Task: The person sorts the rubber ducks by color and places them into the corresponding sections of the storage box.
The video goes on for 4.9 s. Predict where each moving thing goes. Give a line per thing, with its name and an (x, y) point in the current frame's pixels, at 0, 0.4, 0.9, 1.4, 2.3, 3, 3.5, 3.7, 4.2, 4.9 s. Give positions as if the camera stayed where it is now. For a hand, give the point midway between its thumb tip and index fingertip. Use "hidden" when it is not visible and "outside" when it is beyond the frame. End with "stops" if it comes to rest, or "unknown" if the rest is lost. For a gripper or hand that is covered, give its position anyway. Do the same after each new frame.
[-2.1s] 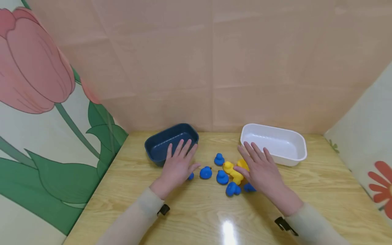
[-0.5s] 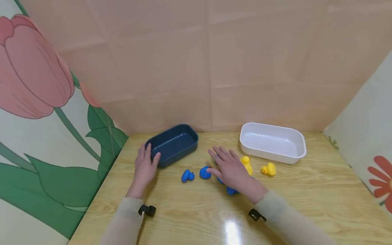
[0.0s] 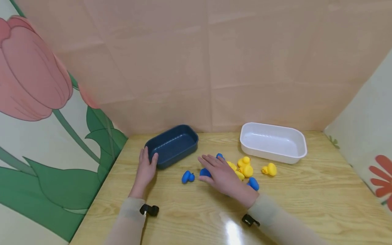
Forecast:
dark blue plastic tray: (172, 145) (174, 145) (177, 144) (181, 144) (191, 143) (197, 142) stops
blue rubber duck: (187, 177) (187, 177) (187, 177) (187, 177) (187, 177) (188, 177) (193, 171) (197, 164) (207, 147) (202, 140)
left hand: (158, 150) (158, 149) (160, 147) (163, 145) (172, 141) (178, 138) stops
right hand: (206, 168) (200, 172) (198, 173) (196, 175) (198, 179) (199, 178) (205, 172) (209, 166) (219, 149) (214, 141)

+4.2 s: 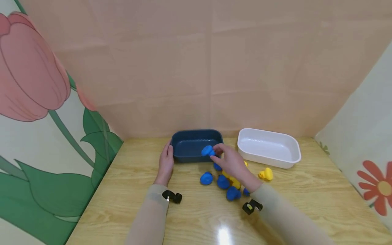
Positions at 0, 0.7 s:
blue rubber duck: (208, 151) (203, 143)
right hand: (219, 153) (213, 145)

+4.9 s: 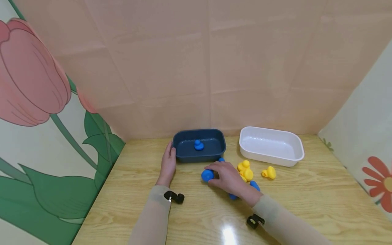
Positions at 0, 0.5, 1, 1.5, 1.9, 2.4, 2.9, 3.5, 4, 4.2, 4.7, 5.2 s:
blue rubber duck: (208, 176) (208, 159) (210, 145) (208, 142) (207, 146) stops
right hand: (214, 175) (215, 159) (217, 145) (215, 143) (215, 142) (222, 145) (229, 153) (230, 160) (229, 162) (229, 163) stops

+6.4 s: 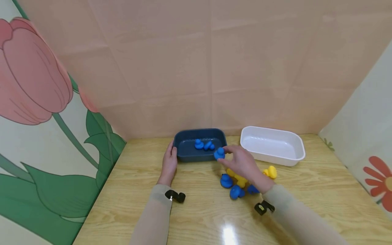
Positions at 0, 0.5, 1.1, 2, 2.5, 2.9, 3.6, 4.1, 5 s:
blue rubber duck: (219, 154) (217, 145) (217, 150) stops
right hand: (227, 155) (225, 146) (222, 140) (240, 146) (251, 157) (259, 168) (262, 181) (262, 184) (261, 185)

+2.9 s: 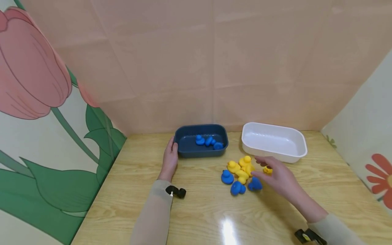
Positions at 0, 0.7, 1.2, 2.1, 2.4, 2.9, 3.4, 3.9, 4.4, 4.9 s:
blue rubber duck: (255, 184) (255, 184) (255, 184) (255, 184) (255, 185) (255, 185) (256, 177) (247, 158) (232, 142) (220, 139)
right hand: (261, 165) (263, 179) (263, 181) (262, 182) (262, 182) (261, 184) (263, 177) (255, 158) (238, 143) (226, 140)

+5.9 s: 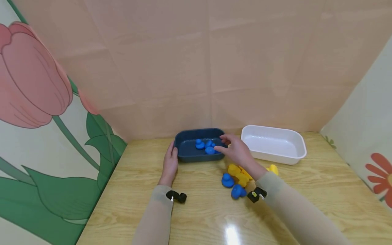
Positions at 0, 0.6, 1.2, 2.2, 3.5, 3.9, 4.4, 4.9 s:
blue rubber duck: (238, 192) (238, 192) (238, 192) (238, 191) (236, 197) (236, 190) (235, 174) (231, 162)
right hand: (225, 143) (232, 152) (240, 168) (246, 189) (240, 195) (241, 190) (239, 175) (236, 162)

